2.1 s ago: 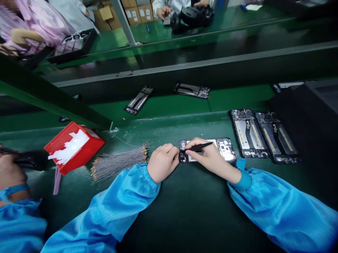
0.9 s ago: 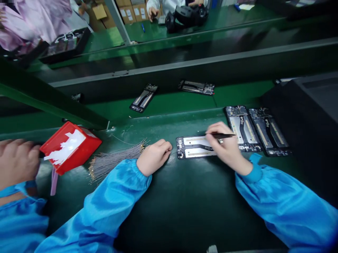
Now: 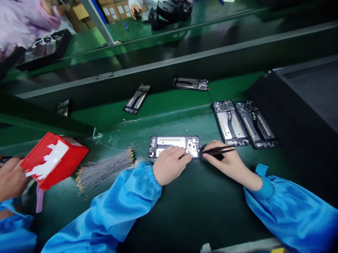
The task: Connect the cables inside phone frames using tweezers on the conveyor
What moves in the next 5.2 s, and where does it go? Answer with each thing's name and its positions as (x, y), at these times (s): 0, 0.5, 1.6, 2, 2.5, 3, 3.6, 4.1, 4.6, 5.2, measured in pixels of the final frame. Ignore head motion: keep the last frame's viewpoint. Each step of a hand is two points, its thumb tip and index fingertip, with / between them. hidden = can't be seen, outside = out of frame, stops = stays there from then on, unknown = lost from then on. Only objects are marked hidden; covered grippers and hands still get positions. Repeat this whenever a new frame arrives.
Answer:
black tweezers: (218, 150) (219, 153) (209, 149) (200, 149) (199, 149) (196, 150) (195, 147) (192, 147) (191, 146) (189, 145)
left hand: (187, 159)/(187, 160) (187, 160)/(186, 161) (186, 156)/(188, 157) (186, 153)/(190, 153) (186, 164)/(195, 163) (186, 164)/(195, 161) (178, 159)/(187, 159) (178, 160)/(187, 159) (176, 159)/(184, 161) (175, 156)/(182, 157)
right hand: (205, 156)/(204, 154) (205, 157)/(204, 156) (206, 152)/(195, 150) (198, 155)/(186, 140) (198, 154)/(187, 137) (197, 155)/(185, 136) (196, 155)/(185, 136) (194, 155)/(184, 137) (190, 155)/(184, 135) (188, 154)/(180, 138)

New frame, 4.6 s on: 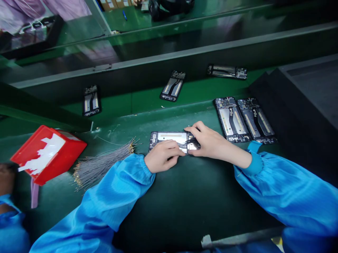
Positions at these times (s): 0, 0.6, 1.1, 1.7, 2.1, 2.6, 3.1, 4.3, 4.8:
black tweezers: (192, 141) (190, 141) (183, 142) (183, 145) (187, 105) (188, 94) (181, 136) (187, 131) (185, 131)
open phone frame: (175, 143) (174, 143) (174, 143) (176, 143) (175, 145) (153, 92) stops
open phone frame: (173, 86) (173, 86) (173, 86) (173, 86) (173, 86) (195, 78) (185, 119) (190, 133) (189, 132)
left hand: (177, 154)/(185, 156) (177, 152)/(183, 153) (177, 150)/(180, 152) (176, 155)/(180, 159) (187, 169)/(192, 158) (163, 131)/(163, 120) (138, 152)/(140, 148) (168, 139)/(170, 141) (169, 139)/(170, 142)
right hand: (191, 150)/(185, 130) (189, 150)/(181, 134) (188, 149)/(185, 138) (189, 151)/(184, 139) (187, 107)/(188, 102) (189, 96)/(192, 89) (180, 138)/(180, 132) (178, 135)/(176, 133) (178, 134)/(177, 134)

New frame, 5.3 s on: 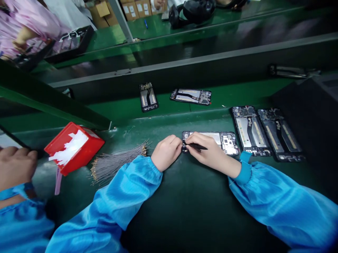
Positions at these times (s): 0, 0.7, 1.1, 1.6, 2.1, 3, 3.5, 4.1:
black tweezers: (196, 146) (197, 141) (199, 140) (245, 136) (248, 155) (249, 154) (249, 156) (248, 161)
open phone frame: (210, 143) (211, 145) (212, 146) (212, 145) (202, 148) stops
thin gray antenna cable: hidden hidden hidden (213, 174) (212, 169) (217, 157) stops
left hand: (180, 144)/(180, 148) (180, 144)/(180, 147) (180, 148)/(182, 149) (200, 159)/(196, 160) (198, 162)/(197, 162) (209, 158)/(207, 160) stops
right hand: (189, 146)/(187, 148) (190, 143)/(188, 145) (191, 142)/(190, 143) (231, 136)/(229, 138) (231, 155)/(232, 153) (233, 156)/(231, 156) (232, 157)/(230, 157) (231, 161)/(229, 161)

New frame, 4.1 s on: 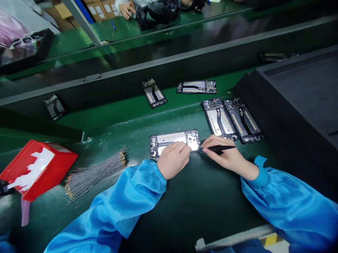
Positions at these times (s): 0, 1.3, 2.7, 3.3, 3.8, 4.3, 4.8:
black tweezers: (218, 148) (200, 142) (195, 141) (194, 139) (189, 136) (187, 140) (182, 143)
left hand: (188, 152)/(186, 155) (187, 149)/(191, 147) (180, 154)/(190, 153) (180, 154)/(187, 153) (180, 155)/(187, 156) (177, 150)/(180, 152) (179, 149)/(176, 153)
right hand: (205, 151)/(203, 151) (200, 146)/(187, 133) (197, 148)/(185, 134) (193, 147)/(185, 133) (191, 148)/(186, 133) (189, 149)/(186, 135) (188, 148)/(186, 135)

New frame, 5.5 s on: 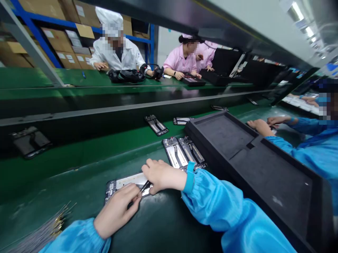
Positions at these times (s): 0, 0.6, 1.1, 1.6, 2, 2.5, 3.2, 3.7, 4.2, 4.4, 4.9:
black tweezers: (145, 187) (153, 133) (160, 127) (151, 160) (137, 220) (124, 218) (131, 180) (134, 175) (133, 175) (129, 185) (165, 162)
open phone frame: (132, 188) (132, 183) (131, 178) (121, 139) stops
open phone frame: (156, 125) (157, 121) (161, 120) (147, 139) (127, 182) (135, 187) (149, 177) stops
left hand: (139, 196)/(139, 203) (128, 206)/(131, 208) (132, 200)/(141, 182) (118, 166)/(121, 158) (68, 220)/(70, 223) (90, 200)/(98, 199) (115, 192)/(118, 193) (117, 191)/(117, 194) (117, 191)/(117, 195) (117, 191)/(117, 195) (118, 206)/(124, 203)
right hand: (150, 192)/(146, 173) (151, 134)/(157, 129) (156, 123)/(167, 123) (150, 147)/(154, 139) (131, 220)/(136, 198) (114, 221)/(121, 203) (123, 186)/(119, 186) (126, 182)/(123, 182) (126, 182)/(123, 182) (124, 188)/(120, 189) (160, 164)/(159, 166)

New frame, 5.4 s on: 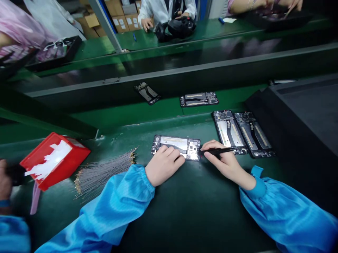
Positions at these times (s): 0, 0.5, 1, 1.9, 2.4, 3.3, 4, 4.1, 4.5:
black tweezers: (217, 150) (217, 154) (216, 155) (216, 155) (213, 164) (199, 153) (195, 151) stops
left hand: (180, 159)/(179, 160) (186, 162)/(187, 161) (185, 161)/(186, 161) (186, 161)/(187, 161) (185, 160)/(187, 160) (183, 162)/(193, 161) (182, 164)/(193, 162) (182, 164)/(193, 163) (180, 162)/(190, 161)
right hand: (206, 153)/(203, 151) (206, 158)/(203, 157) (205, 159)/(203, 157) (205, 159)/(203, 158) (202, 165)/(199, 166) (199, 157)/(189, 141) stops

